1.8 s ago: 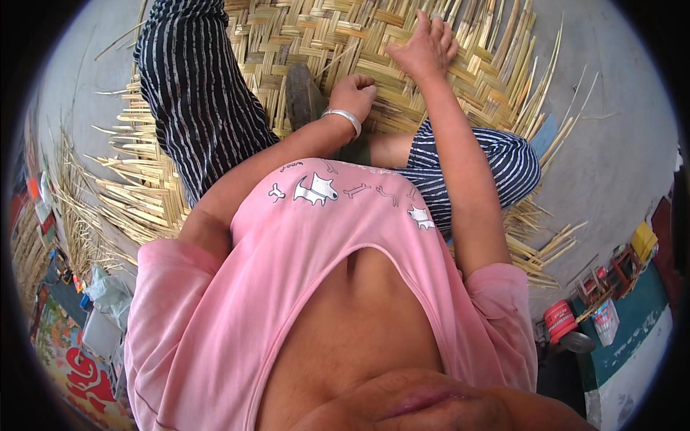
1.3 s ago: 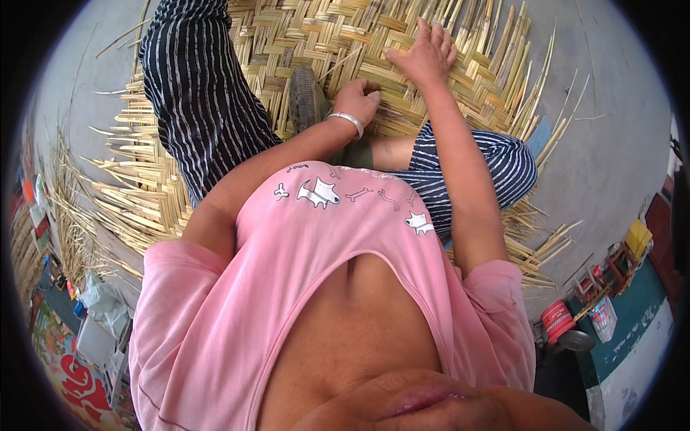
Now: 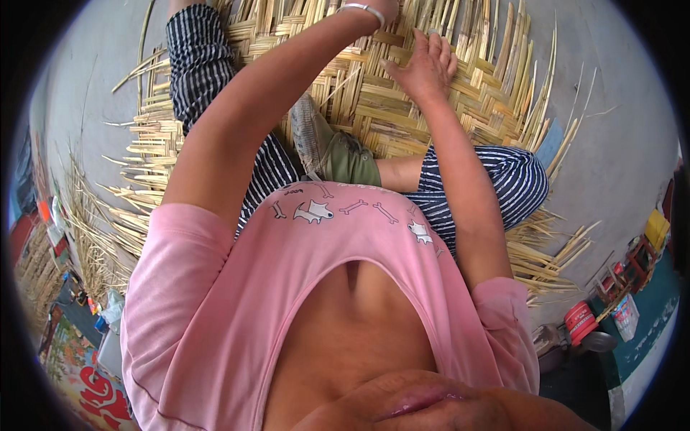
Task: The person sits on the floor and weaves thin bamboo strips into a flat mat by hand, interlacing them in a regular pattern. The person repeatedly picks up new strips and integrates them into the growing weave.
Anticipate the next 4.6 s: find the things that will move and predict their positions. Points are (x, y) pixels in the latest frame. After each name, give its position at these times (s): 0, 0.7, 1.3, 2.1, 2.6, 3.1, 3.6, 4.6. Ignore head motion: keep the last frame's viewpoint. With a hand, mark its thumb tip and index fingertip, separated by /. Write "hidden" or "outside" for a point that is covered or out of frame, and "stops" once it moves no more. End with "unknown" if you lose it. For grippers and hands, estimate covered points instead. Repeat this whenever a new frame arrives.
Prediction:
left hand: (394, 3)/outside outside (399, 6)/outside (390, 17)/(390, 12) (389, 14)/(390, 10) (385, 9)/(383, 7) (381, 28)/(372, 26) outside
right hand: (386, 62)/(418, 29) (380, 46)/(415, 18) (391, 41)/(424, 17) (386, 53)/(421, 12) (389, 38)/(425, 10) (389, 35)/(420, 8) (413, 20)/(430, 4) (393, 30)/(403, 22)

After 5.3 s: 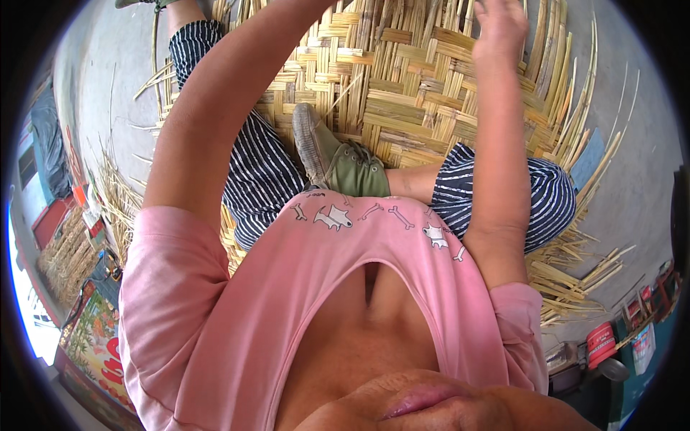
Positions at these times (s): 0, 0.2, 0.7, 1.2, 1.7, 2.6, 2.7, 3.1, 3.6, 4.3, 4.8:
left hand: outside outside (406, 1)/(395, 2) outside outside/(380, 0) (357, 38)/(343, 36) (357, 39)/(345, 37) outside outside (371, 2)/outside (366, 2)/outside
right hand: outside (545, 16)/(533, 8) outside (411, 4)/outside (372, 53)/outside (370, 43)/outside (371, 45)/outside (368, 42)/outside (366, 43)/outside stops

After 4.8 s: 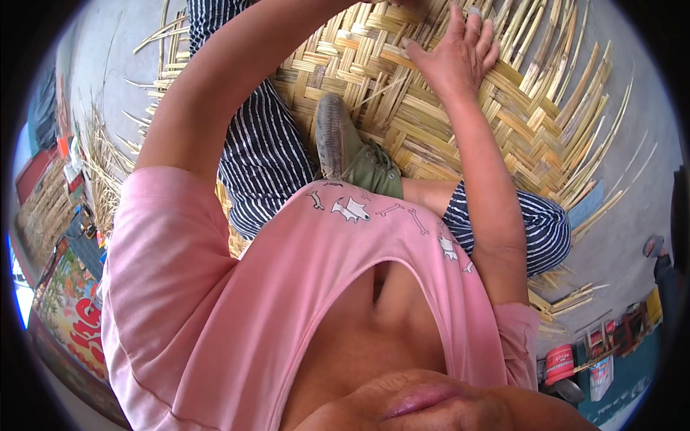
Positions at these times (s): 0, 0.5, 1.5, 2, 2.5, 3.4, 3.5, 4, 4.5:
long thin bamboo strip: hidden hidden hidden hidden hidden (485, 338) (488, 336) (479, 350) (458, 348)
left hand: outside (377, 45)/(373, 28) (371, 39)/(363, 18) (380, 41)/(374, 24) (360, 53)/(363, 43) (335, 52)/(330, 51) (329, 55)/(325, 52) (335, 59)/(332, 57) (341, 62)/(338, 60)
right hand: (413, 45)/(464, 5) (413, 40)/(457, 4) (431, 51)/(477, 24) (548, 211)/(570, 210) (469, 321)/(472, 326) (474, 334)/(474, 338) (475, 334)/(475, 337) (473, 354)/(469, 355) (469, 352)/(465, 352)

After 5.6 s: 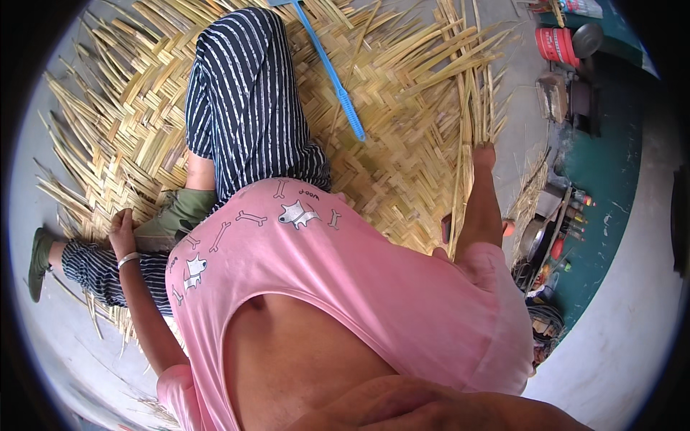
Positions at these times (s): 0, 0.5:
long thin bamboo strip: (467, 156) (484, 160)
right hand: (475, 141)/(478, 142) (500, 137)/(493, 145)

